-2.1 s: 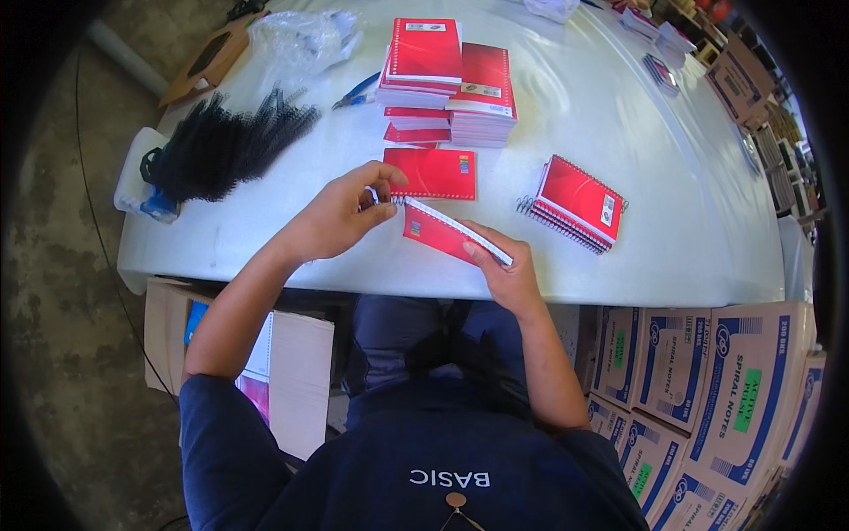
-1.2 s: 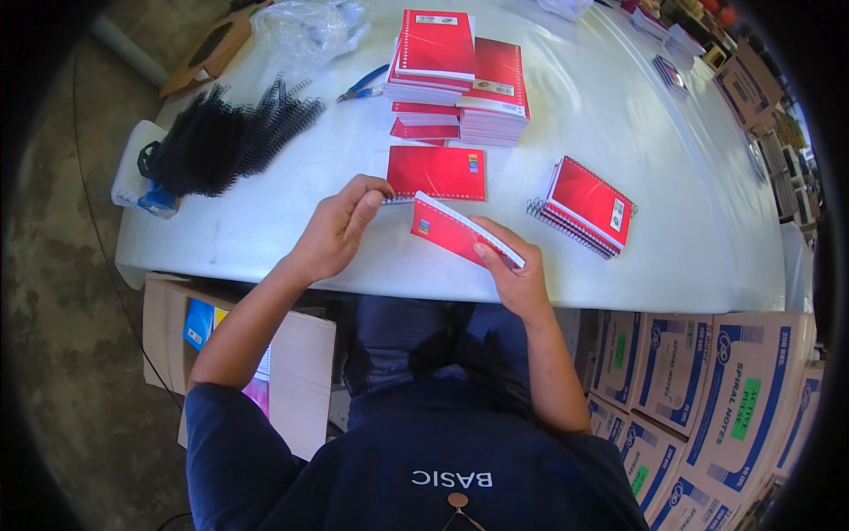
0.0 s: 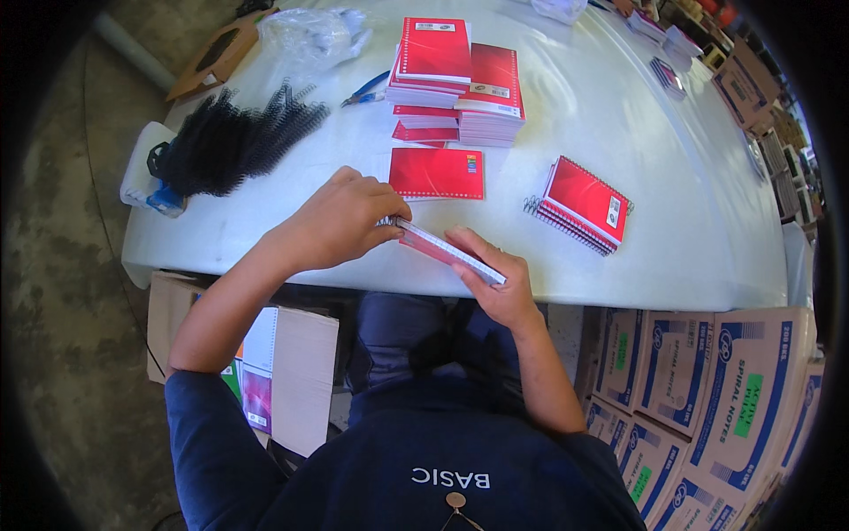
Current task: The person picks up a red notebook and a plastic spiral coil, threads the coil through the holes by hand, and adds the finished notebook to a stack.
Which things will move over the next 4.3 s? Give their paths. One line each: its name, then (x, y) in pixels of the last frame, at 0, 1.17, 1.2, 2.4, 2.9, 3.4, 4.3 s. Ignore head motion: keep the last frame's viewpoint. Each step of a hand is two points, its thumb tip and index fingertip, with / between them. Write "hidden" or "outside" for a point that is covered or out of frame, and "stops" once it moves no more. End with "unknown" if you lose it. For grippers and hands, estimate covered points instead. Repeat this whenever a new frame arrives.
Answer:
red notebook: (446, 252) (450, 252) (450, 251) (445, 258) (447, 259) (442, 267) (448, 280)
black spiral coil: (386, 220) (346, 211) (343, 212) (359, 216) (382, 220) (377, 218) (404, 237)
left hand: (393, 236)/(401, 216) (398, 233)/(406, 212) (399, 235)/(407, 213) (405, 247)/(417, 227) (411, 243)/(415, 232) (431, 284)/(404, 211) (459, 328)/(456, 254)
right hand: (460, 264)/(454, 237) (460, 264)/(453, 237) (461, 264)/(453, 237) (454, 262)/(445, 240) (453, 267)/(444, 245) (452, 275)/(439, 249) (446, 283)/(436, 248)

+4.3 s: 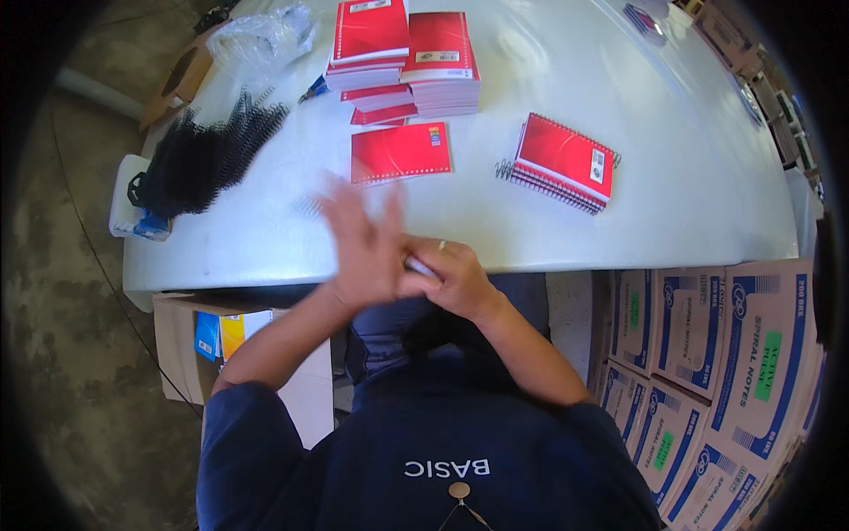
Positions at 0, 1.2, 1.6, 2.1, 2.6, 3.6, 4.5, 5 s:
red notebook: (413, 263) (406, 228) (409, 240) (586, 120) (567, 153) (557, 155) stops
black spiral coil: (358, 226) (392, 214) (392, 222) (589, 147) (576, 129) (566, 131) stops
red notebook: (401, 153) (401, 153) (401, 153) (401, 153) (401, 153) (406, 193) (422, 206) (514, 213)
left hand: (441, 310)/(421, 234) (439, 244)/(447, 216) (441, 244)/(450, 228) (552, 141)/(558, 116) (531, 134)/(521, 124) (360, 209)/(356, 178) (341, 219)/(374, 201) (314, 199)/(321, 185)
right hand: (420, 264)/(401, 230) (420, 242)/(416, 218) (417, 244)/(410, 229) (613, 178)/(619, 155) (598, 163)/(606, 159) (435, 202)/(443, 184) (445, 200)/(425, 174) (487, 207)/(459, 193)

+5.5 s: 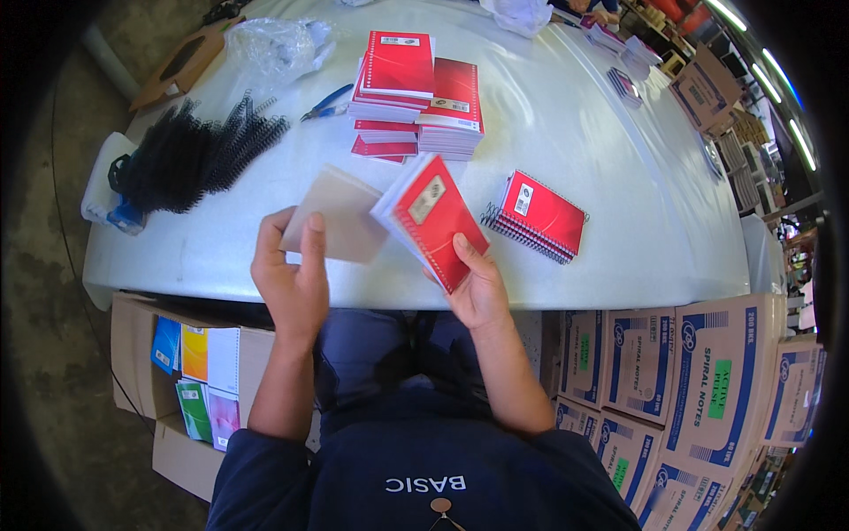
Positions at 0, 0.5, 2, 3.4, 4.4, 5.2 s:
red notebook: (435, 222) (437, 217) (418, 209) (399, 222) (396, 230) (412, 214)
loose notebook cover sheet: (338, 216) (315, 210) (381, 213) (364, 180) hidden hidden
left hand: (316, 217)/(309, 215) (290, 223)/(287, 207) (398, 245)/(390, 229) (373, 237)/(364, 219) (356, 246)/(332, 196) (392, 271)/(398, 227)
right hand: (464, 236)/(448, 216) (463, 224)/(453, 215) (444, 230)/(426, 223) (422, 240)/(450, 196) (422, 242)/(430, 197) (429, 233)/(431, 208)

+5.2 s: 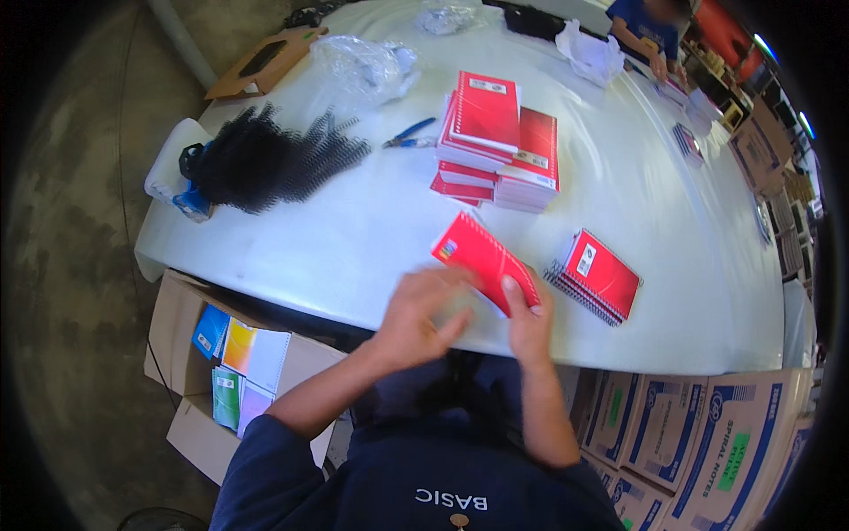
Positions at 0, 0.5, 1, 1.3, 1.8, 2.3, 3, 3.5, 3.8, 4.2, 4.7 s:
red notebook: (486, 263) (493, 295) (502, 289) (496, 293) (498, 289) (496, 292) (500, 287) stops
black spiral coil: hidden hidden hidden hidden hidden hidden (375, 230) (387, 231) (419, 265) (416, 247) (443, 252)
left hand: (456, 312)/(470, 273) (362, 156)/(348, 139) (327, 146)/(316, 149) (307, 137)/(307, 135) (339, 183)/(328, 175) (330, 205)/(313, 205) (350, 258)/(345, 238) (408, 223)/(401, 210) (432, 229)/(444, 255) (399, 279)/(428, 275) (443, 246)/(433, 263)
right hand: (497, 282)/(502, 257) (499, 307)/(497, 290) (513, 300)/(522, 283) (504, 304)/(507, 290) (507, 301)/(509, 286) (502, 308)/(500, 286) (507, 300)/(509, 276) stops

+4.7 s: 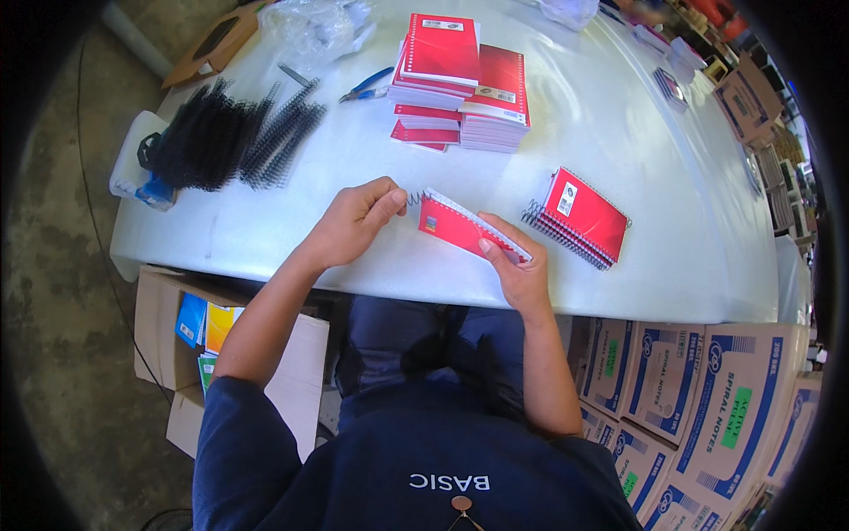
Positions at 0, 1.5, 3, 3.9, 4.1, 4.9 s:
red notebook: (471, 228) (445, 267) (452, 260) (435, 283) (441, 281) (437, 300)
black spiral coil: (405, 200) (368, 212) (372, 214) (369, 234) (385, 228) (376, 253)
left hand: (403, 194)/(396, 214) (381, 251)/(392, 233) (403, 241)/(408, 230) (400, 289)/(341, 188) (416, 371)/(419, 295) (447, 339)/(442, 263)
right hand: (483, 242)/(480, 217) (455, 277)/(446, 251) (461, 270)/(452, 244) (444, 291)/(433, 263) (452, 291)/(442, 260) (444, 299)/(434, 269)

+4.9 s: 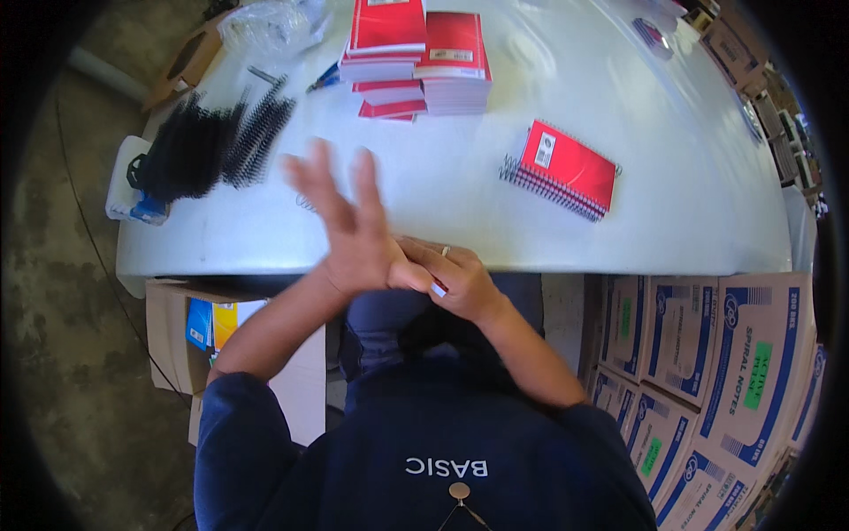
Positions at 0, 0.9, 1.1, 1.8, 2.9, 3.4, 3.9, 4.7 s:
red notebook: (422, 272) (402, 218) (399, 226) (567, 177) (566, 158) stops
black spiral coil: (352, 232) (391, 203) (390, 210) (588, 140) (575, 133) stops
red notebook: (387, 23) (387, 23) (387, 23) (387, 23) (411, 115) (432, 221) (437, 214) (445, 214)
left hand: (437, 311)/(417, 233) (444, 241)/(456, 220) (448, 234)/(452, 216) (550, 187)/(486, 124) (393, 177)/(404, 161) (400, 220)/(392, 183) (267, 127)/(247, 122) (270, 124)/(261, 130)
right hand: (428, 270)/(411, 240) (421, 239)/(412, 214) (421, 239)/(414, 218) (608, 210)/(603, 175) (459, 235)/(477, 181) (459, 228)/(459, 219) (447, 221)/(438, 202) (456, 225)/(448, 203)

